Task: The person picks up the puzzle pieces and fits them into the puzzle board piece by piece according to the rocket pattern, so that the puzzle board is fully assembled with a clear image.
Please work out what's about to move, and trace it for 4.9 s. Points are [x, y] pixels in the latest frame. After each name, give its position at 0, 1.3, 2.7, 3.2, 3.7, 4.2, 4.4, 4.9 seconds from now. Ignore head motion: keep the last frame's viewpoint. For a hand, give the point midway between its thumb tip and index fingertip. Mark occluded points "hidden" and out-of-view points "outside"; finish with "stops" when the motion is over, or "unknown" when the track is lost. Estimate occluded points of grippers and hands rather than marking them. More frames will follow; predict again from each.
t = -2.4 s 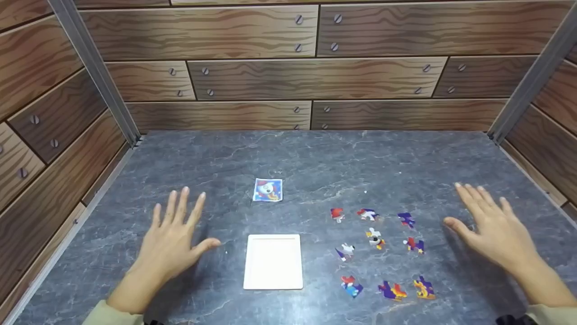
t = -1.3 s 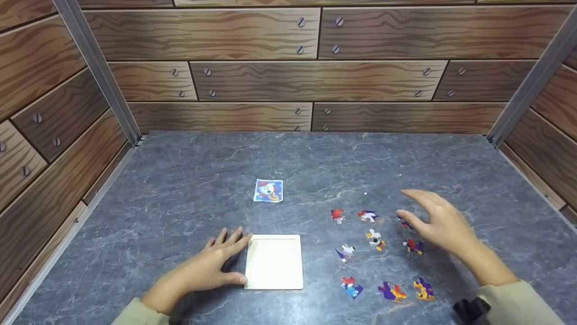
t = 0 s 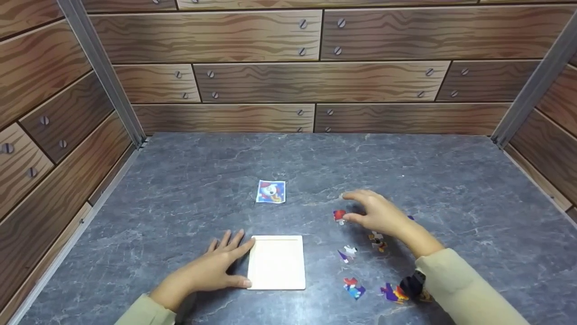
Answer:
red corner puzzle piece: [339, 216] [339, 216] [293, 235] [272, 243] [265, 248] [263, 249] stops
right hand: [349, 210] [350, 221] [306, 238] [287, 247] [280, 251] [278, 253] stops

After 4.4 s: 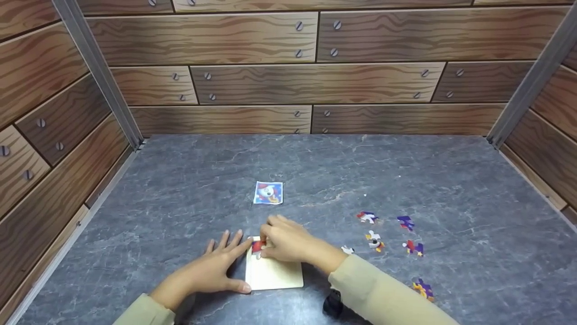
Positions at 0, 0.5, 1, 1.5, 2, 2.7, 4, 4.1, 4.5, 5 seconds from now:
right hand: [272, 252] [272, 251] [281, 242] [304, 235] [328, 231] [366, 222] [376, 222] [377, 223] [381, 222] [375, 223]

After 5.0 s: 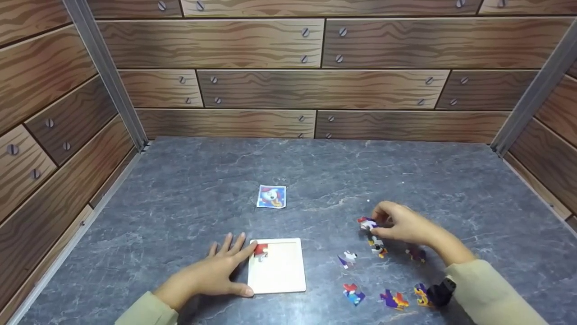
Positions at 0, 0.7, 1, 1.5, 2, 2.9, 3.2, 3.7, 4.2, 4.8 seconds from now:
red, white and purple edge puzzle piece: [368, 223] [347, 226] [333, 229] [308, 235] [286, 247] [275, 252] stops
right hand: [378, 229] [359, 232] [345, 235] [319, 241] [300, 250] [292, 256] [290, 255] [285, 254] [283, 254] [308, 244]

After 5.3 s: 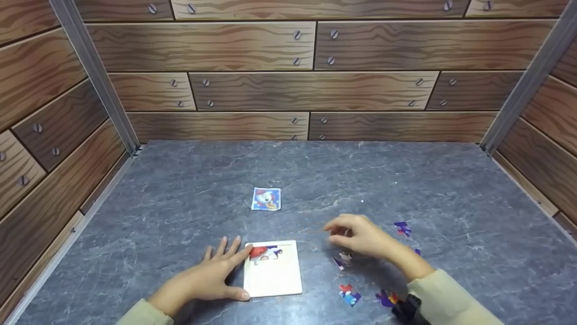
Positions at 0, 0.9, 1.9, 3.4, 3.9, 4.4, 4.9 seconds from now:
purple corner puzzle piece: [402, 228] [402, 228] [403, 228] [408, 228] [399, 227] [371, 230] [346, 231]
right hand: [333, 237] [399, 225] [409, 230] [416, 232] [406, 232] [380, 234] [356, 235]

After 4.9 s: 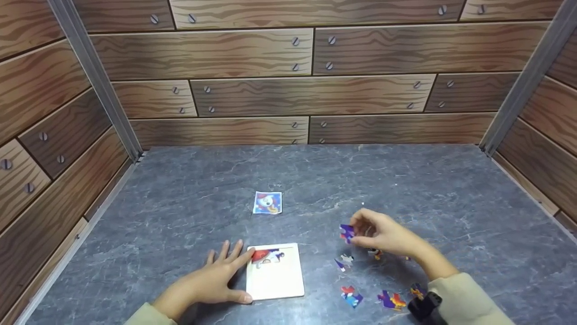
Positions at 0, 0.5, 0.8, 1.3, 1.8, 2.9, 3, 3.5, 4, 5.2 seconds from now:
purple corner puzzle piece: [347, 233] [323, 233] [306, 235] [288, 240] [287, 249] [286, 255] stops
right hand: [357, 237] [335, 237] [317, 238] [301, 244] [300, 252] [297, 257] [296, 257] [300, 252] [316, 245] [353, 257]

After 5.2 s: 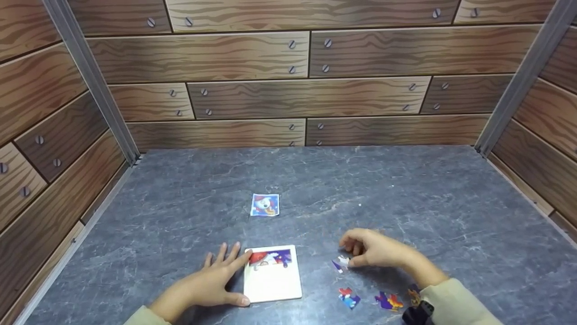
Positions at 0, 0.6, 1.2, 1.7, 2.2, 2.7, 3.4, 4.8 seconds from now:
white puzzle piece with purple edge: [341, 264] [342, 263] [341, 265] [339, 258] [327, 259] [299, 263] [266, 269] [257, 272]
right hand: [351, 258] [351, 264] [350, 267] [349, 261] [338, 262] [311, 267] [280, 272] [267, 277]

